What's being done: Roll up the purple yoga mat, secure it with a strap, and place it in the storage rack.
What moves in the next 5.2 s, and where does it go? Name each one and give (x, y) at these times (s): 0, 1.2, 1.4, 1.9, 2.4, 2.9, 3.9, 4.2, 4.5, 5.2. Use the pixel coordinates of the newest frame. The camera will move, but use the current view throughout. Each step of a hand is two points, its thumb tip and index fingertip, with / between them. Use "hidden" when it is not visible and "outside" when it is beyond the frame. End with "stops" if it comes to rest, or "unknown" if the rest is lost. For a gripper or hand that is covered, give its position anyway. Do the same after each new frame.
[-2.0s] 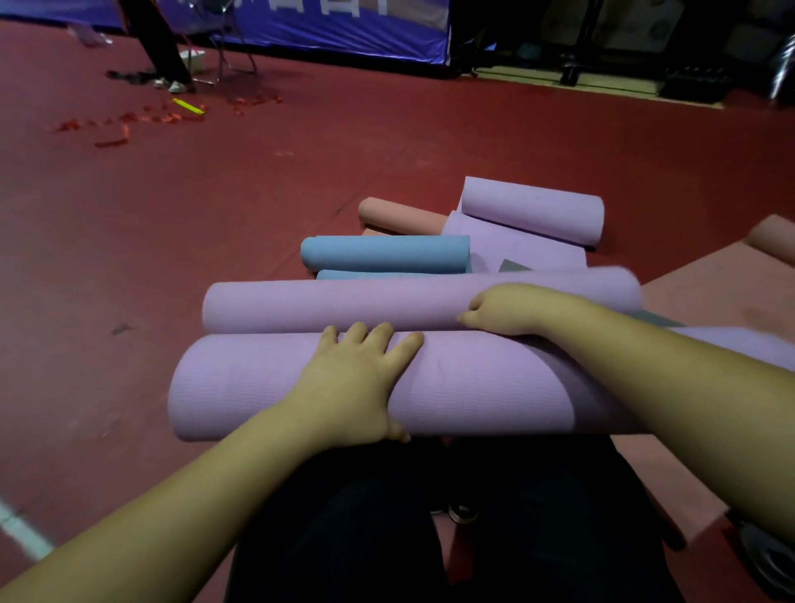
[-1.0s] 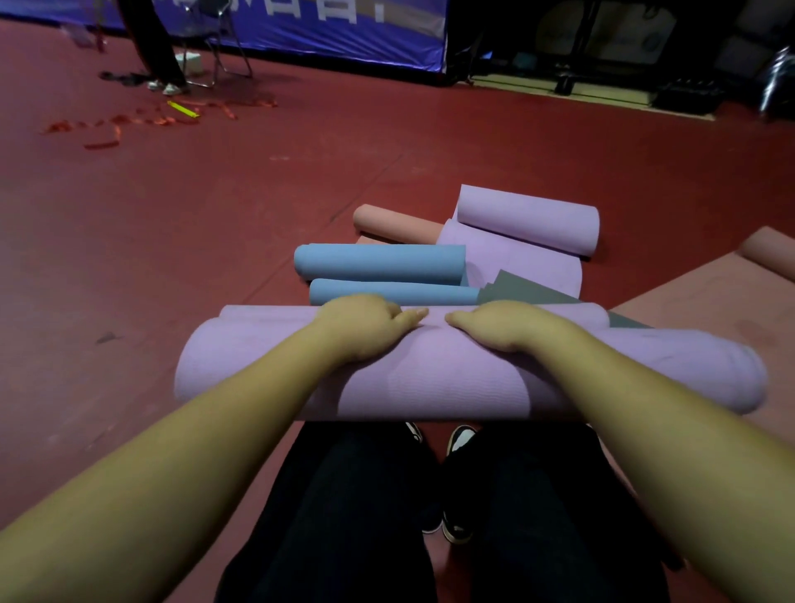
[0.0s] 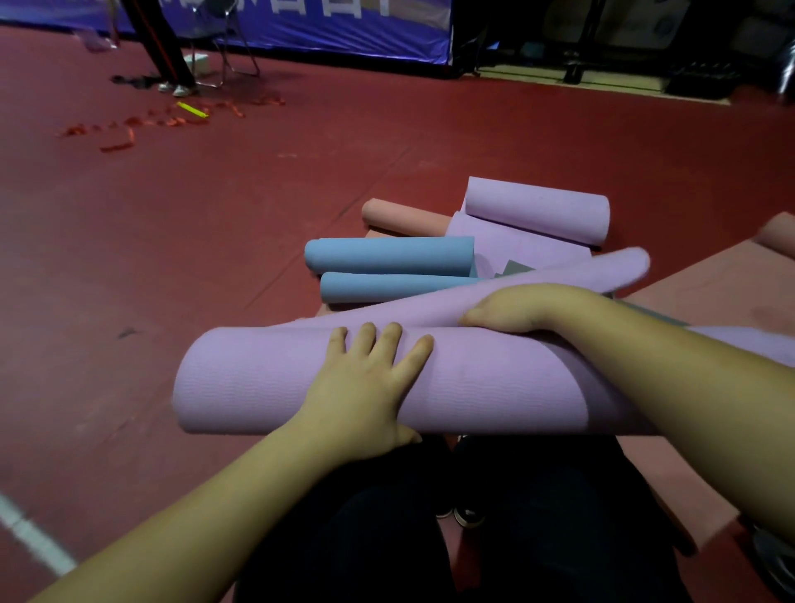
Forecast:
purple yoga mat: (466, 370) (455, 334) (457, 333) (458, 333) (463, 334) (465, 334) (515, 187) (597, 268) (597, 352) (652, 367)
left hand: (409, 445)/(413, 339) (441, 318)/(412, 307) (444, 336)/(410, 314) (432, 376)/(412, 307) (431, 369)/(401, 317) (397, 342)/(399, 354) (463, 197)/(487, 222) (539, 275)/(545, 291) (562, 304)/(584, 317) (662, 237)/(654, 244)
right hand: (459, 319)/(464, 324) (450, 217)/(453, 219) (450, 222)/(452, 223) (447, 259)/(456, 268) (438, 302)/(440, 281) (434, 294)/(451, 310) (583, 183)/(559, 215) (650, 306)/(616, 328) (697, 344)/(643, 336) (759, 282)/(708, 282)

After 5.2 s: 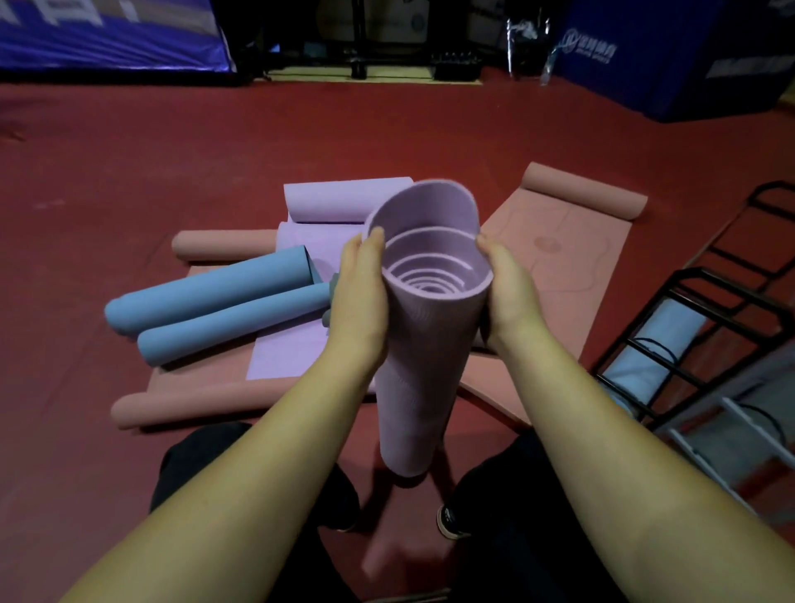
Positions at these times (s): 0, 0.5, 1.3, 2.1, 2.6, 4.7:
purple yoga mat: (426, 336) (419, 360) (411, 382) (405, 383) (405, 388) (543, 440)
left hand: (380, 228)/(391, 231) (379, 256)/(396, 261) (370, 282)/(386, 292) (370, 298)/(378, 296) (394, 328)/(392, 306) (611, 421)/(603, 417)
right hand: (473, 241)/(449, 248) (450, 254)/(439, 269) (452, 306)/(440, 301) (437, 301)/(426, 317) (432, 299)/(419, 305) (617, 597)/(614, 601)

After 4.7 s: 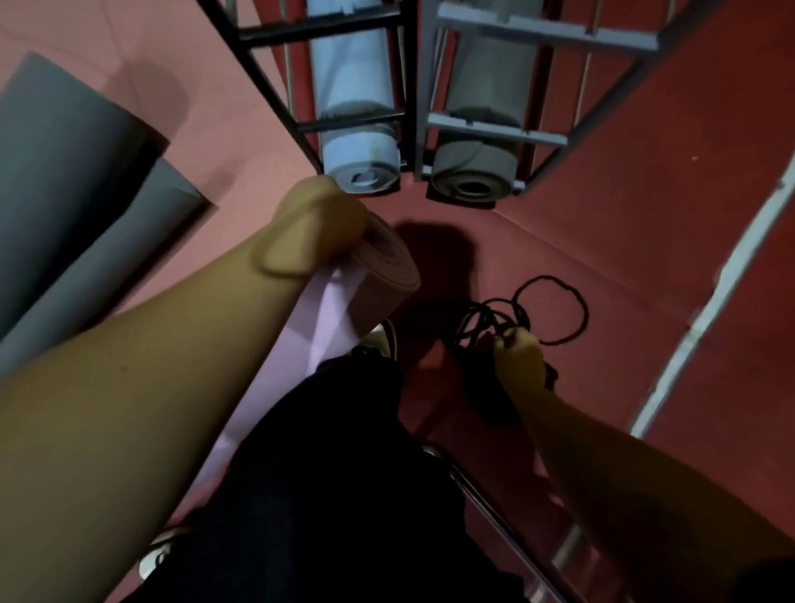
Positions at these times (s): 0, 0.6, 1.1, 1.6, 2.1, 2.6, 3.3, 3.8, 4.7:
purple yoga mat: (311, 342) (286, 350) (262, 358) outside outside outside outside outside outside
black elastic strap: (550, 310) (585, 298) (619, 287) (204, 340) hidden hidden hidden hidden outside

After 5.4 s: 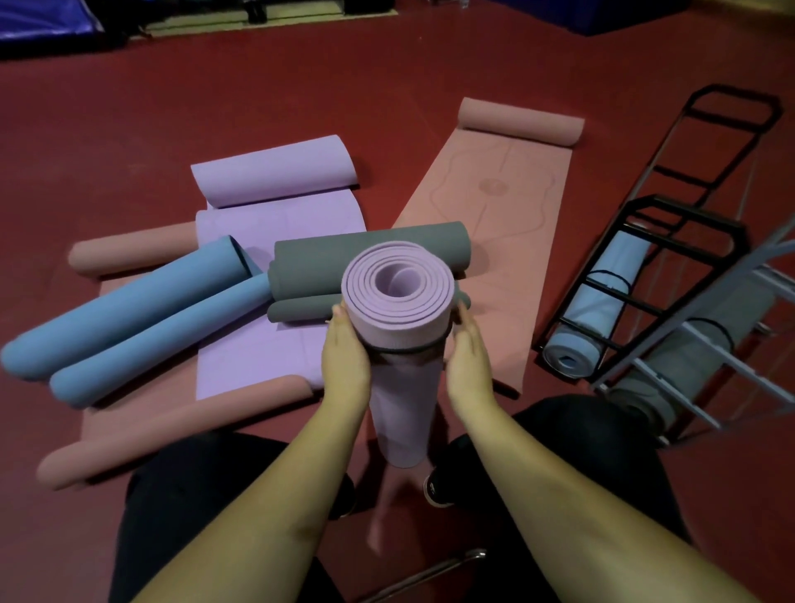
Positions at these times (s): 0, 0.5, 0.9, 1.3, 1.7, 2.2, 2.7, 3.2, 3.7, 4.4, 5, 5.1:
purple yoga mat: (402, 361) (405, 350) (403, 333) (398, 326) (398, 315) (399, 314) (436, 276) (481, 303) (526, 389) (576, 409) (577, 412) (585, 408)
black elastic strap: (400, 351) (406, 358) (404, 353) (401, 354) (398, 356) (400, 375) (421, 313) (489, 295) (538, 385) (594, 406) (596, 406) (606, 400)
left hand: (330, 299)/(354, 299) (345, 298)/(370, 308) (339, 262)/(368, 273) (354, 304)/(378, 321) (351, 264)/(368, 275) (372, 322)/(384, 325) (370, 257)/(395, 284) (478, 247)/(477, 279) (550, 336)/(537, 359) (614, 359)/(595, 379) (602, 355)/(583, 386) (610, 353)/(593, 384)
right hand: (462, 318)/(458, 294) (454, 310)/(438, 314) (459, 260)/(432, 267) (438, 313)/(424, 323) (441, 272)/(419, 283) (424, 335)/(417, 336) (484, 295)/(447, 296) (528, 327)/(497, 341) (552, 421)/(524, 417) (602, 429)/(575, 429) (610, 425)/(580, 424) (615, 425)/(593, 422)

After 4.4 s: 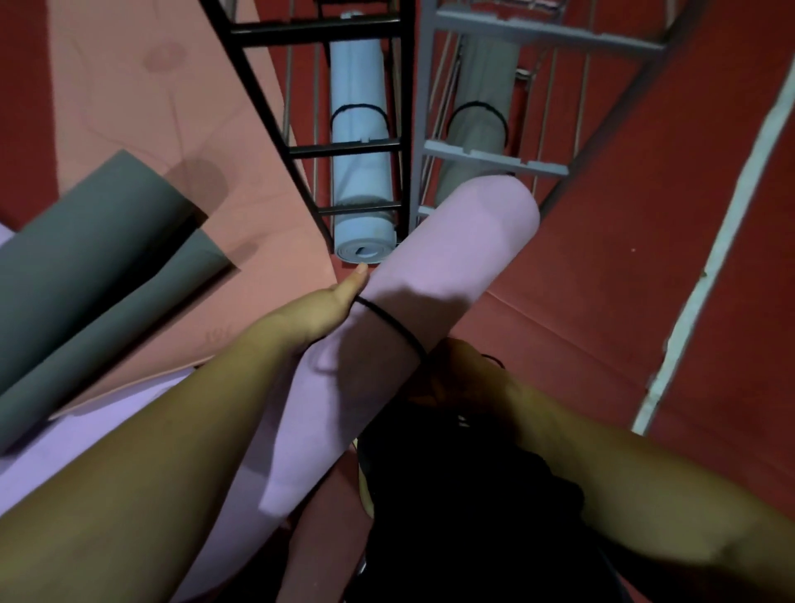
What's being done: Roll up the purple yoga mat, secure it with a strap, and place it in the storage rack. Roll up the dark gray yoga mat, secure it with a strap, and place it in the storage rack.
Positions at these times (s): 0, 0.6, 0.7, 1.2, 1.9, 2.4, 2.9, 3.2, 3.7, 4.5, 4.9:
purple yoga mat: (376, 342) (378, 342) (385, 329) (444, 237) (472, 179) (476, 166) (487, 130) (487, 124) (495, 97) (504, 89) (489, 141)
black elastic strap: (394, 323) (408, 313) (415, 297) (462, 204) (508, 111) (514, 83) (518, 43) (517, 23) outside outside outside
left hand: (371, 260)/(378, 287) (363, 256)/(374, 301) (370, 247)/(383, 290) (412, 294)/(389, 292) (437, 252)/(409, 238) (446, 252)/(415, 241) (470, 228)/(445, 223) (480, 186)/(440, 217) (492, 180)/(468, 201) (472, 201)/(467, 195) (406, 215)/(406, 226)
right hand: (418, 338)/(394, 355) (421, 333)/(400, 340) (429, 321)/(412, 326) (490, 254)/(464, 269) (481, 196)/(485, 211) (461, 261)/(449, 272) (485, 231)/(488, 222) (505, 192)/(500, 213) (491, 202)/(490, 204) (501, 180)/(501, 198) (481, 225)/(466, 247)

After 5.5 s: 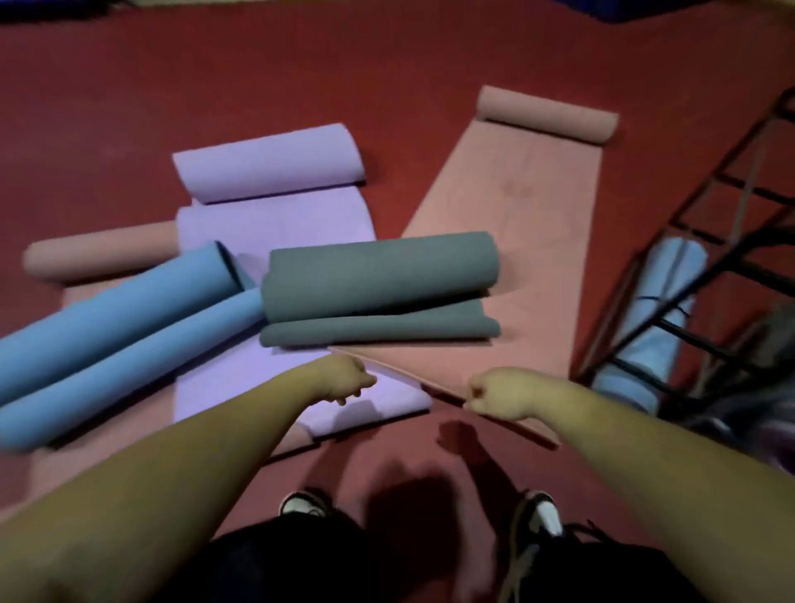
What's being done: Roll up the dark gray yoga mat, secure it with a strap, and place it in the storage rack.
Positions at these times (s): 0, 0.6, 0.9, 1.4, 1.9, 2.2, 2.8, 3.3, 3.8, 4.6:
dark gray yoga mat: (379, 288) (401, 293) (400, 296) (390, 273) (386, 275) (388, 298) (390, 354) (390, 355) (393, 356) (393, 369)
left hand: (368, 376)/(356, 388) (324, 332)/(323, 314) (311, 347)/(317, 346) (287, 284)/(295, 283) (233, 346)/(229, 356) (176, 453)/(170, 463) (266, 545)/(252, 526) outside/(274, 599) outside (306, 571)/(274, 574)
right hand: (461, 402)/(471, 400) (420, 331)/(422, 302) (425, 342)/(431, 340) (461, 263)/(466, 263) (559, 321)/(556, 313) (611, 393)/(598, 380) (543, 527)/(585, 542) (525, 510)/(582, 536) (575, 571)/(615, 582) (543, 546)/(594, 561)

